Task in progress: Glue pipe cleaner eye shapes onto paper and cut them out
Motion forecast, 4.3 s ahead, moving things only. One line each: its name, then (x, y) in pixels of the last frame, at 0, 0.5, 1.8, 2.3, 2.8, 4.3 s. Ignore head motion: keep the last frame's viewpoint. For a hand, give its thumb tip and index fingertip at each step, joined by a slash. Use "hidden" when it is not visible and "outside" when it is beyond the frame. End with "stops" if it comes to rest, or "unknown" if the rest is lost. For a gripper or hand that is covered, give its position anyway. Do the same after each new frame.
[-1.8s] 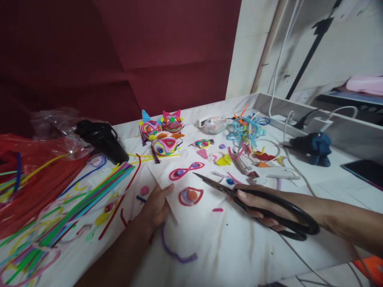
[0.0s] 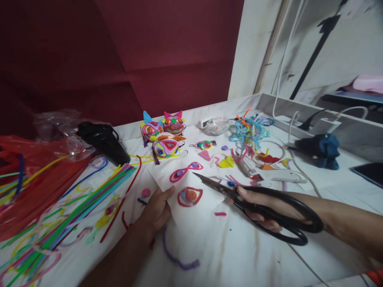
black scissors: (247, 199) (245, 196) (225, 199) (233, 197) (226, 199) (220, 207)
right hand: (239, 187)/(235, 207) (237, 182)/(232, 203) (212, 184)/(230, 210) (222, 185)/(223, 203) (215, 186)/(235, 213) (208, 189)/(219, 218)

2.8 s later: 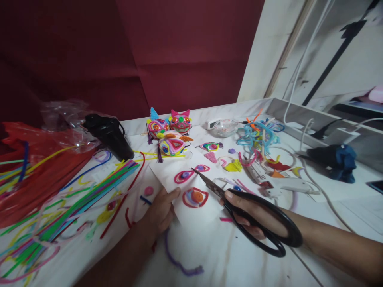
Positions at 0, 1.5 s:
black scissors: (236, 204) (229, 212)
right hand: (225, 189)/(244, 220) (219, 192)/(226, 223)

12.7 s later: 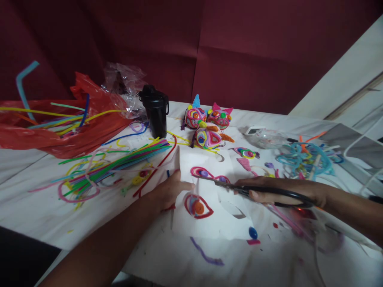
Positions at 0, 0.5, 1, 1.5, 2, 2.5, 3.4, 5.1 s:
black scissors: (251, 191) (249, 189) (251, 193) (247, 197) (250, 204) (250, 207) (244, 212) (246, 208)
right hand: (248, 196)/(234, 199) (241, 191)/(230, 193) (241, 192)/(233, 200) (237, 195)/(224, 199) (235, 202)/(224, 202) (238, 204)/(232, 211) (231, 209)/(231, 218) (238, 201)/(233, 214)

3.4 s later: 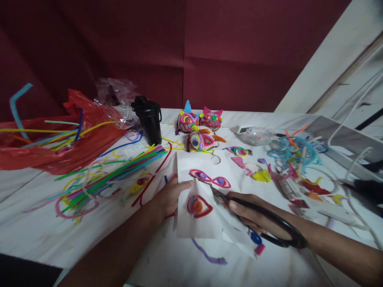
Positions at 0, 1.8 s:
right hand: (228, 207)/(230, 216) (232, 198)/(231, 212)

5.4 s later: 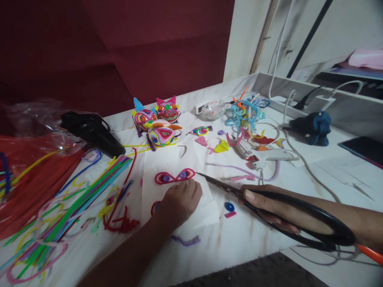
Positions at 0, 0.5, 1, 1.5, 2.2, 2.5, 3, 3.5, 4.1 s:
black scissors: (260, 203) (254, 207) (244, 204) (240, 203) (236, 204) (237, 203) (246, 206) (242, 200) (238, 193)
right hand: (243, 194)/(258, 212) (239, 198)/(251, 219) (228, 193)/(241, 215) (223, 192)/(236, 209) (219, 194)/(232, 211) (221, 194)/(232, 212) (232, 201)/(243, 219) (228, 194)/(234, 211) (222, 188)/(234, 204)

